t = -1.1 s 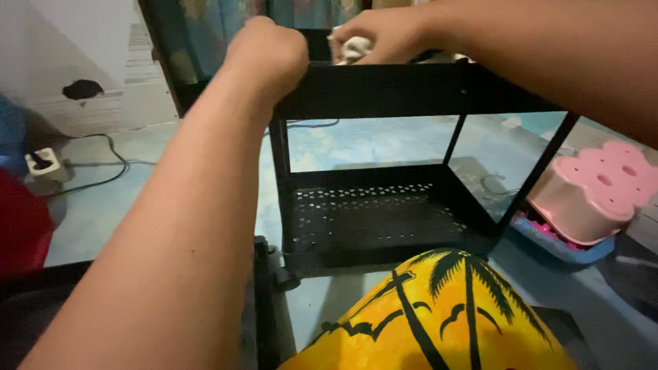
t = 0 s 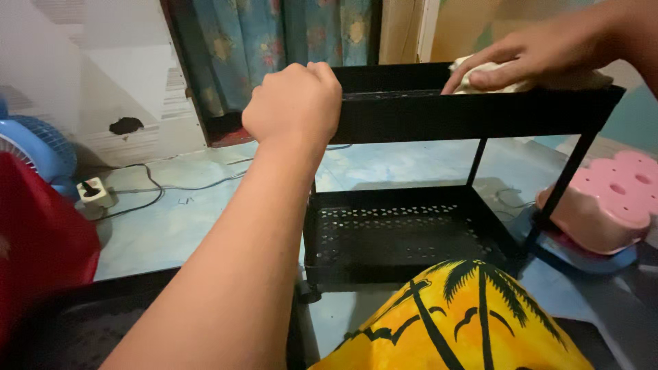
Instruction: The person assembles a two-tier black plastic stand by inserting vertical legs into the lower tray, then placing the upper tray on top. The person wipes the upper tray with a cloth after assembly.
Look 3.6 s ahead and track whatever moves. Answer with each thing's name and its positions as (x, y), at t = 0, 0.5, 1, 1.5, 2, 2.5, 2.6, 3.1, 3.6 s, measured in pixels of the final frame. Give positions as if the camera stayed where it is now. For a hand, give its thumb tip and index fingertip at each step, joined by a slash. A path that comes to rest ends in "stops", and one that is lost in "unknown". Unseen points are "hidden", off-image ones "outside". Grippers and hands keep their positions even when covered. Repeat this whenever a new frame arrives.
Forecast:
crumpled white cloth: (504, 78) (463, 80) (452, 85) (464, 88) (455, 81) (457, 84) (456, 82) (496, 55) (571, 56)
left hand: (308, 66)/(305, 94) (389, 98)/(351, 121) (407, 120)/(363, 110) (431, 131)/(391, 106) (449, 125)/(390, 115) (443, 122)/(387, 118) (437, 115)/(405, 103) (431, 115)/(406, 92) (432, 108)/(404, 95)
right hand: (467, 103)/(460, 76) (457, 137)/(452, 96) (449, 134)/(464, 107) (460, 137)/(468, 118) (451, 142)/(448, 96) (441, 147)/(444, 109) (440, 140)/(442, 113) (468, 74)/(478, 73) (568, 54)/(589, 25)

